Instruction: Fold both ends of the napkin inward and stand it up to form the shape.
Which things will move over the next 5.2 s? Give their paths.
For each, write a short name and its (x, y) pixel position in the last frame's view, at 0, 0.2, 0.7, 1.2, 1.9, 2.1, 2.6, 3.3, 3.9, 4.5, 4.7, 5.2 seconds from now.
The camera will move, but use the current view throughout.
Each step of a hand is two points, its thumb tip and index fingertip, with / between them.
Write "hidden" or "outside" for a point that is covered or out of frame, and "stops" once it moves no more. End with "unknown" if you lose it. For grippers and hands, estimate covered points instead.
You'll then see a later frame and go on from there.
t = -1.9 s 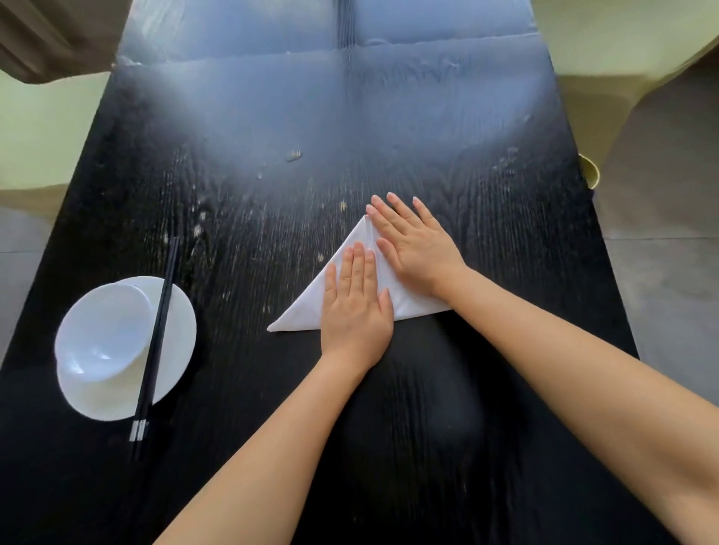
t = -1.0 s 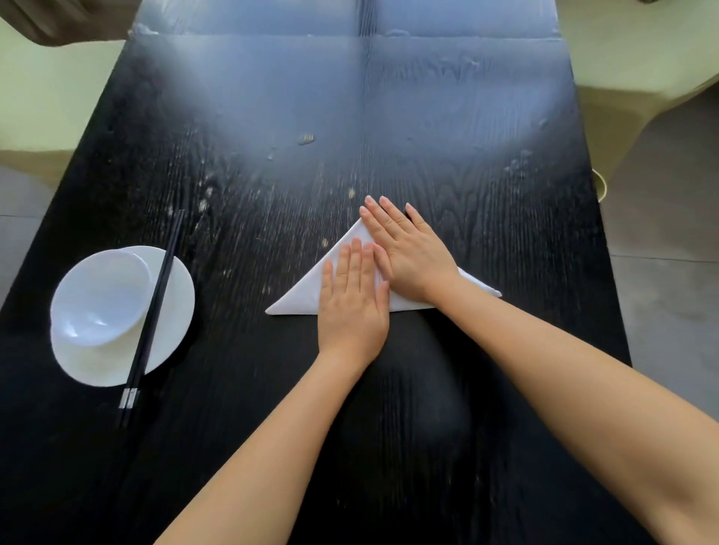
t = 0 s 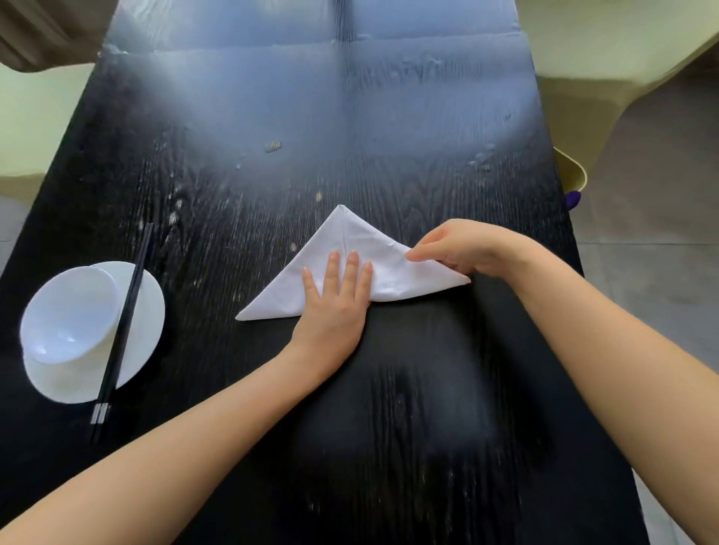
white cloth napkin: (351, 267) (349, 265) (349, 265) (345, 262) (321, 245) (318, 250) (330, 302) (317, 312) (295, 299) stops
left hand: (352, 299)/(360, 271) (350, 298)/(359, 272) (342, 298)/(355, 290) (346, 300)/(354, 297) (322, 250)/(292, 221) (313, 255)/(296, 227) (314, 295)/(316, 273) (278, 306)/(308, 289) (264, 362)/(256, 334) (233, 356)/(249, 333) (239, 364)/(240, 336) (238, 360)/(247, 350)
right hand: (405, 256)/(417, 272) (398, 239)/(394, 257) (358, 223)/(364, 239) (343, 235)/(356, 242) (284, 212)/(293, 215) (276, 206)/(282, 209) (280, 229)/(283, 225) (282, 227)/(283, 229) (357, 293)/(348, 264) (366, 281)/(357, 273) (368, 279)/(360, 273) (367, 272)/(364, 277)

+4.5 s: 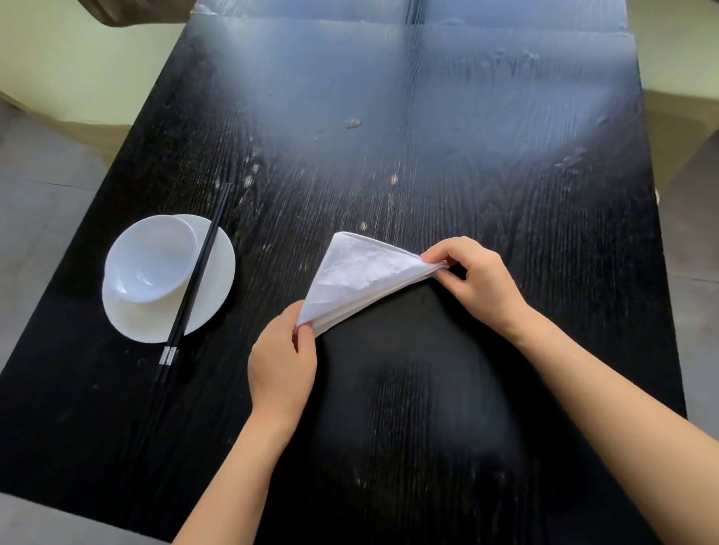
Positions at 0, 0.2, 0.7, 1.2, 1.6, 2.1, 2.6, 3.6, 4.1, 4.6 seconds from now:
left hand: (298, 322)/(315, 303) (300, 331)/(304, 305) (300, 327)/(309, 319) (311, 327)/(312, 335) (336, 248)/(331, 256) (342, 239)/(342, 230) (351, 239)/(349, 242) (354, 241)/(352, 232) (344, 241)/(346, 224) (349, 227)/(349, 231)
right hand: (435, 270)/(428, 260) (438, 268)/(431, 261) (437, 261)/(433, 266) (380, 255)/(386, 236) (355, 282)/(366, 228) (354, 281)/(371, 227) (364, 239)/(361, 227) (346, 239)/(353, 236) (360, 227)/(358, 224) (354, 226)/(356, 231)

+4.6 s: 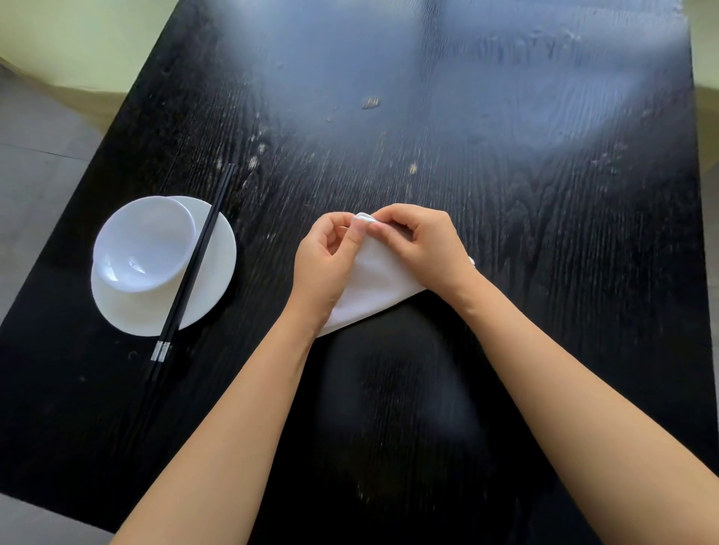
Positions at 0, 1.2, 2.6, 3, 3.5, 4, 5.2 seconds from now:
white cloth napkin: (374, 273) (355, 279) (346, 252) (290, 213) (280, 268) (278, 281) (283, 303)
left hand: (363, 220)/(363, 225) (329, 298)/(313, 262) (359, 237)/(352, 231) (355, 234)/(337, 230) (263, 302)/(287, 257) (267, 335)/(262, 290) (267, 383)/(256, 376)
right hand: (369, 221)/(370, 226) (365, 271)/(362, 227) (390, 277)/(381, 281) (308, 305)/(290, 266) (293, 256)/(290, 220) (312, 258)/(306, 268) (316, 211)/(328, 223)

